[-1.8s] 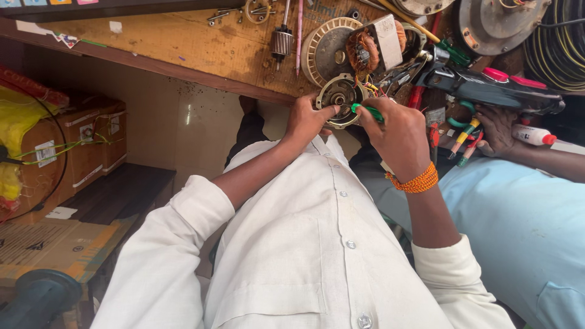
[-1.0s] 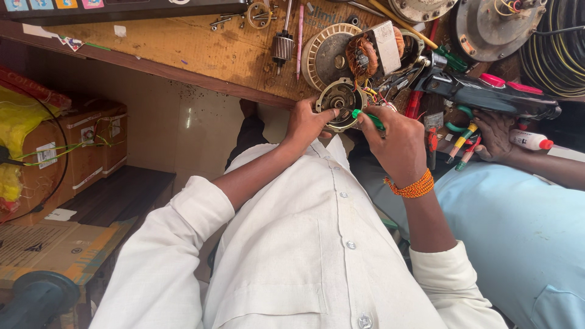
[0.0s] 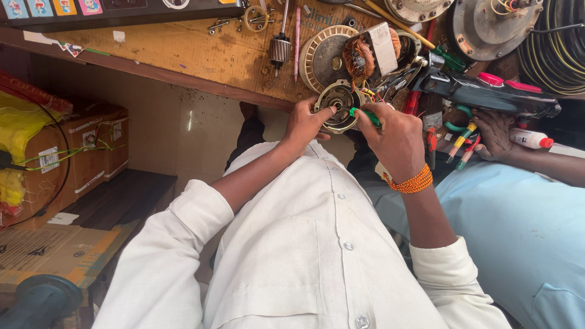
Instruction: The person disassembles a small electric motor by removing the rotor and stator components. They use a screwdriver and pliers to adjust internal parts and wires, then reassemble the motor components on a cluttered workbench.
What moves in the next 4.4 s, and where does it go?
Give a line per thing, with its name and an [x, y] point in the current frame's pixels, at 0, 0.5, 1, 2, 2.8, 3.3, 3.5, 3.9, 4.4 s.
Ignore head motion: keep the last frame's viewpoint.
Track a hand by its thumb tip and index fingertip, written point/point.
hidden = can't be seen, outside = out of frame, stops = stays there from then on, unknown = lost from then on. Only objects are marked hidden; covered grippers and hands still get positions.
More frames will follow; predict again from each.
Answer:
small green-handled screwdriver: [359, 113] [361, 114] [362, 114] [364, 121] [354, 133] [352, 131] [351, 131] [351, 128] [344, 130]
right hand: [356, 114]/[362, 110] [359, 114]/[365, 110] [359, 113]/[364, 109] [371, 125]/[371, 117] [370, 135]/[368, 128] [365, 135]/[365, 130] [367, 134]/[363, 129] [365, 134]/[366, 129] [357, 134]/[361, 131]

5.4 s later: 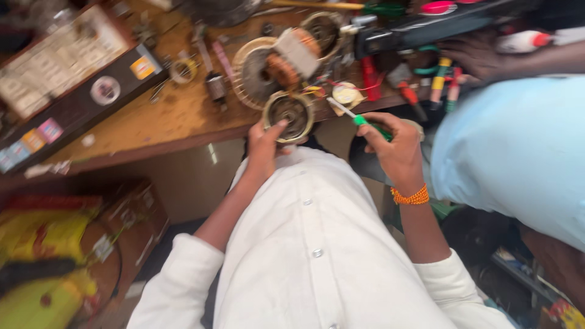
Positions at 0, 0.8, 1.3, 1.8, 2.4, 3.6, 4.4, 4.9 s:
round metal motor end housing: [288, 116] [276, 110] [279, 116] [280, 117] [280, 117] [287, 116] [287, 116] [293, 112]
small green-handled screwdriver: [360, 121] [345, 79] stops
teal-handled needle-nose pliers: [430, 60] [430, 60] [412, 69] [418, 75] [415, 64] [325, 173] [378, 154] [305, 157]
left hand: [284, 123]/[283, 115] [260, 118]/[252, 106] [264, 126]/[262, 117] [270, 126]/[270, 120] [268, 126]/[274, 122] [304, 179]/[304, 159] [261, 133]/[267, 127] [293, 131]/[290, 112]
right hand: [363, 129]/[363, 120] [427, 70]/[432, 46] [411, 86]/[408, 80] [415, 93]/[411, 83] [424, 71]/[424, 63] [388, 124]/[366, 132] [380, 164]/[370, 132] [324, 176]/[310, 158]

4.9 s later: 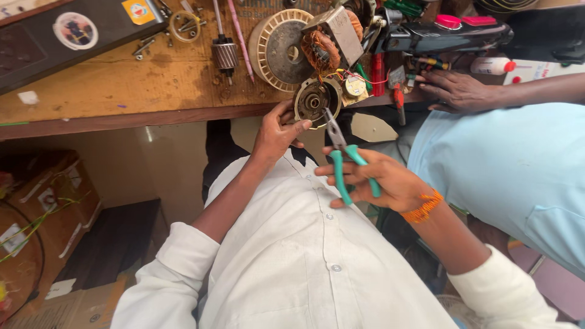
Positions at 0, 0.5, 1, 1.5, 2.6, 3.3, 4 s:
teal-handled needle-nose pliers: [344, 154] [336, 143] [336, 138] [339, 141] [380, 142] [385, 150] [423, 100]
left hand: [309, 121]/[301, 100] [309, 121]/[297, 97] [307, 119]/[297, 97] [306, 119]/[296, 100] [300, 100]/[267, 58] [342, 134]/[346, 115] [130, 122]/[133, 112]
right hand: [349, 174]/[328, 153] [339, 158]/[319, 140] [331, 142]/[320, 147] [339, 141]/[322, 142] [369, 153]/[359, 139] [396, 162]/[360, 158] [412, 104]/[427, 92]

